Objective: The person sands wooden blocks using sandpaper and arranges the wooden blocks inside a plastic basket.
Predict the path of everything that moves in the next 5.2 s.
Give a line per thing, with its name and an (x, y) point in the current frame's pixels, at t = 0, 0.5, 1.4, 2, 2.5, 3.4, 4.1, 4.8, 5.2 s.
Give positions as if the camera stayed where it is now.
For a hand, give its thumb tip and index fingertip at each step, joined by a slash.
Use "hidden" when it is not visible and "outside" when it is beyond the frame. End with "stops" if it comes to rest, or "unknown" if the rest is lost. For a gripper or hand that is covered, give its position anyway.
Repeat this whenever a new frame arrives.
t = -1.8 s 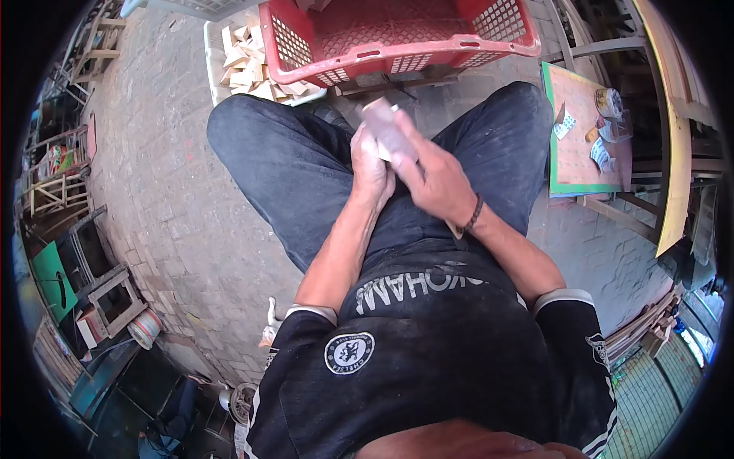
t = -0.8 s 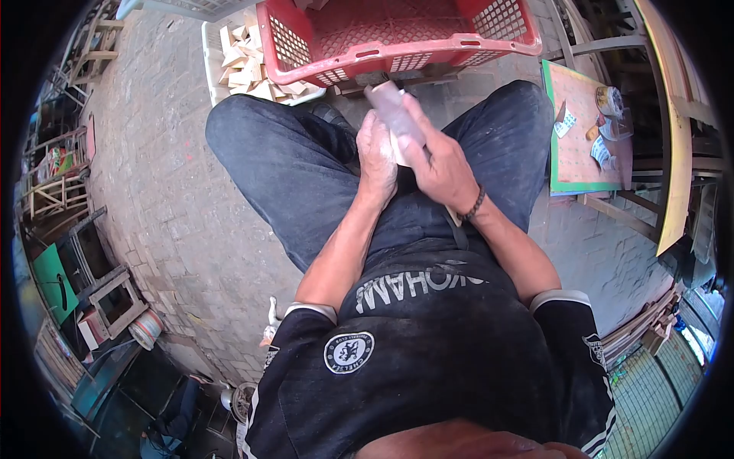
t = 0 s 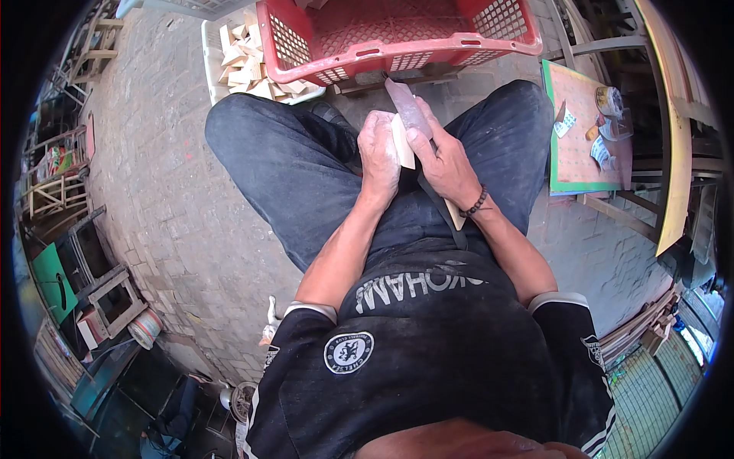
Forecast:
sandpaper-wrapped wooden stick: (412, 116) (412, 119) (399, 125) (406, 115) (377, 159) (410, 111) (413, 116) (398, 123) (406, 113)
triangular wooden block: (403, 141) (403, 142) (393, 146) (399, 147) (387, 124) (407, 145) (388, 124) (385, 135) (397, 137)
left hand: (384, 118)/(400, 122) (385, 119)/(401, 122) (380, 119)/(395, 121) (387, 123)/(401, 114) (365, 121)/(382, 122) (384, 114)/(400, 118) (365, 109)/(392, 103) (372, 112)/(399, 102) (388, 117)/(409, 121)
right hand: (414, 133)/(421, 101) (414, 135)/(421, 104) (408, 149)/(412, 106) (411, 137)/(418, 95) (399, 190)/(393, 144) (417, 133)/(422, 95) (416, 141)/(426, 95) (406, 145)/(412, 102) (413, 138)/(420, 93)

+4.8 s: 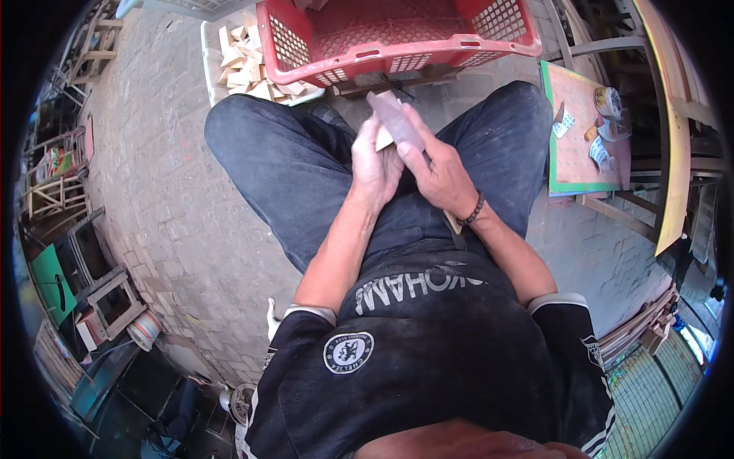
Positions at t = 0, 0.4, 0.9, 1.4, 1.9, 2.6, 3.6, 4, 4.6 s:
sandpaper-wrapped wooden stick: (398, 124) (406, 115) (408, 114) (409, 118) (390, 145) (404, 146) (431, 110) (438, 103) (426, 112)
triangular wooden block: (384, 137) (396, 139) (396, 140) (396, 142) (397, 120) (396, 122) (407, 125) (407, 123) (416, 143)
left hand: (372, 113)/(398, 104) (388, 119)/(408, 122) (390, 119)/(410, 121) (389, 122)/(410, 125) (387, 121)/(403, 120) (389, 124)/(415, 131) (392, 114)/(410, 104) (388, 114)/(414, 109) (411, 123)/(423, 130)
right hand: (406, 146)/(411, 103) (412, 140)/(420, 94) (414, 140)/(425, 94) (414, 145)/(424, 96) (399, 174)/(404, 120) (419, 171)/(417, 119) (432, 136)/(448, 92) (440, 119)/(453, 87) (429, 137)/(433, 95)

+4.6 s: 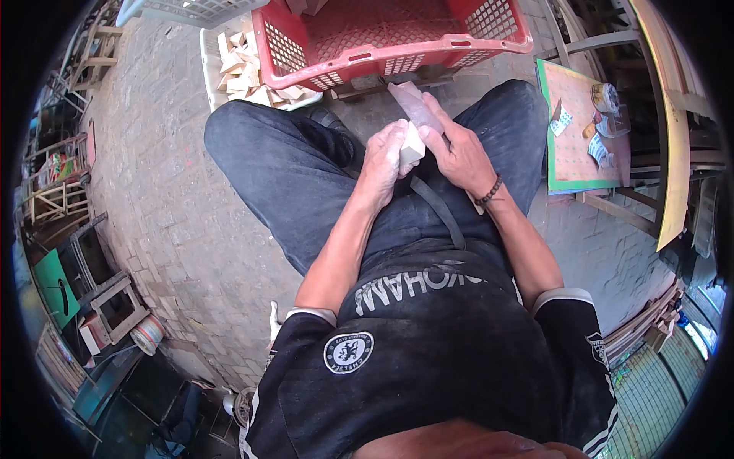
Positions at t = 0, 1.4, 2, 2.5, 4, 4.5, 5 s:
sandpaper-wrapped wooden stick: (420, 112) (413, 130) (425, 120) (423, 121) (422, 104) (436, 103) (436, 110)
triangular wooden block: (411, 143) (393, 119) (400, 125) (404, 138) (404, 132) (410, 128) (404, 124)
left hand: (406, 124)/(418, 131) (397, 117)/(411, 111) (397, 122)/(409, 108) (391, 116)/(411, 116) (389, 121)/(408, 112) (394, 121)/(411, 111) (390, 116)/(393, 95)
right hand: (423, 137)/(427, 96) (419, 153)/(429, 106) (429, 142)/(440, 102) (429, 144)/(436, 104) (424, 126)/(434, 87) (437, 116)/(443, 88) (439, 126)/(441, 103)

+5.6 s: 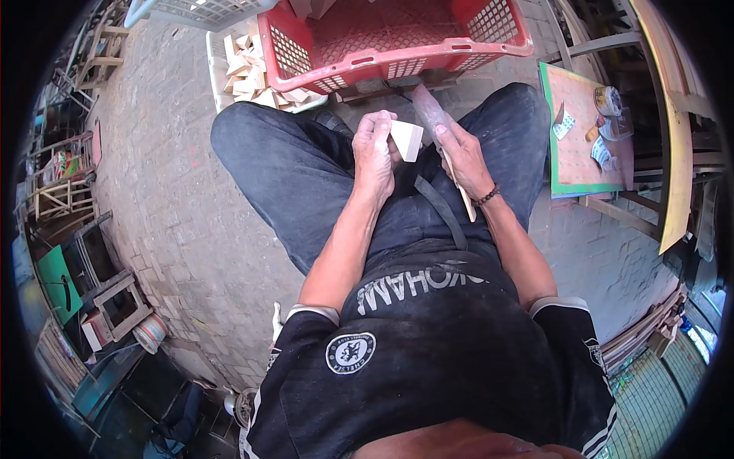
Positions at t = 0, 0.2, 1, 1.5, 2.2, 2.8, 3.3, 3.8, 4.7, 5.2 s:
sandpaper-wrapped wooden stick: (434, 116) (435, 117) (446, 129) (450, 136) hidden (408, 151) (421, 134) (389, 157) (360, 131) (356, 140)
triangular wooden block: (407, 139) (413, 140) (420, 149) (430, 163) hidden hidden hidden hidden hidden hidden
left hand: (385, 114)/(392, 118) (393, 114)/(397, 117) (404, 121)/(405, 122) (422, 135)/(417, 129) (402, 140)/(408, 140) (400, 137)/(412, 136) (407, 129)/(413, 142) (385, 147)/(395, 144) (352, 134)/(353, 113) (338, 132)/(327, 121)
right hand: (440, 127)/(436, 113) (440, 131)/(435, 115) (433, 151)/(432, 138) (428, 172)/(450, 118) unknown

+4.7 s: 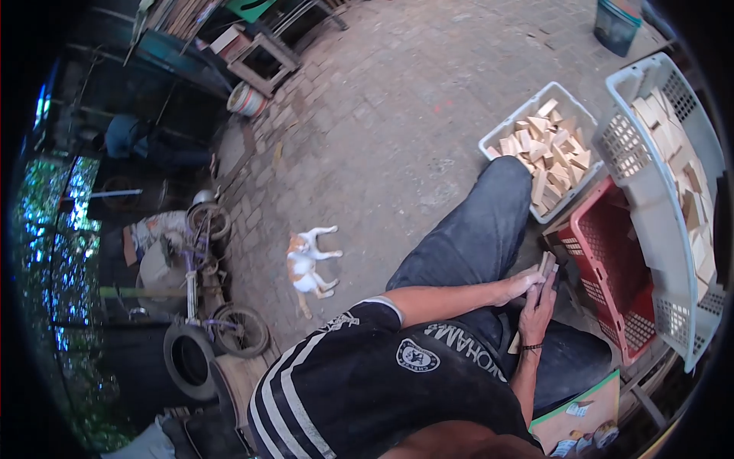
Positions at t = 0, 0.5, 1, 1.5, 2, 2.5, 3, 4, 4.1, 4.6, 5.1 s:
sandpaper-wrapped wooden stick: (544, 278) (540, 281) (537, 292) (562, 298) (556, 301) (562, 298) (555, 299) (548, 293) (552, 295) (557, 298) (552, 296)
left hand: (542, 275)/(551, 264) (545, 268)/(545, 252) (547, 282)/(548, 255) (570, 302)/(572, 277) (620, 304)/(627, 296) (622, 252)/(634, 244) (631, 258)/(634, 246) (636, 286)/(641, 276) (634, 284)/(638, 279) (647, 253)/(653, 253) (648, 257)/(653, 258)
right hand: (532, 287)/(552, 270) (543, 292)/(538, 277) (548, 293)/(531, 290) (559, 313)/(562, 294) (558, 309)/(550, 296) (560, 309)/(564, 293) (554, 306)/(559, 290) (542, 302)/(556, 286) (546, 305)/(559, 289) (551, 309)/(562, 294) (544, 307)/(558, 291)

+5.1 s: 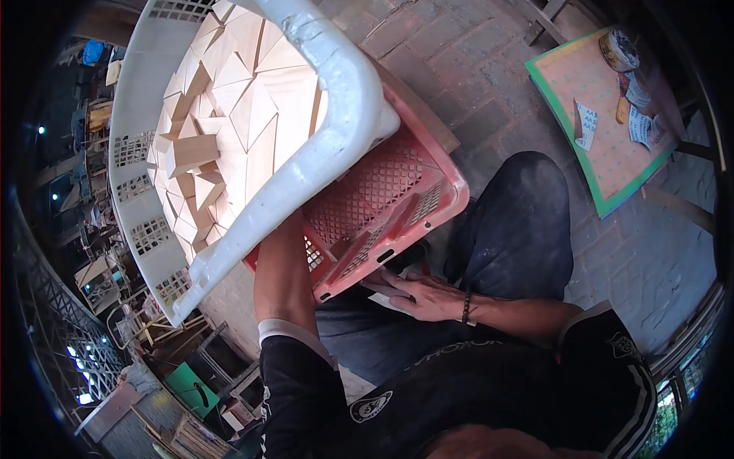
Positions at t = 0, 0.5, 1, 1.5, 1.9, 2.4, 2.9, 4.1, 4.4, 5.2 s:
left hand: (323, 115)/(323, 99) (335, 163)/(336, 143) (295, 178)/(294, 158) (277, 166)/(274, 148) (323, 186)/(319, 169) (296, 171)/(293, 159) (313, 165)/(310, 155) (356, 157)/(345, 139) (335, 166)/(326, 148) (340, 220)/(334, 196)
right hand: (397, 301)/(386, 268) (393, 303)/(384, 270) (392, 301)/(384, 270) (393, 300)/(384, 270) (392, 304)/(382, 272) (395, 305)/(386, 273) (391, 308)/(381, 277) (389, 302)/(378, 268) (385, 301)/(370, 269) (394, 295)/(382, 268)

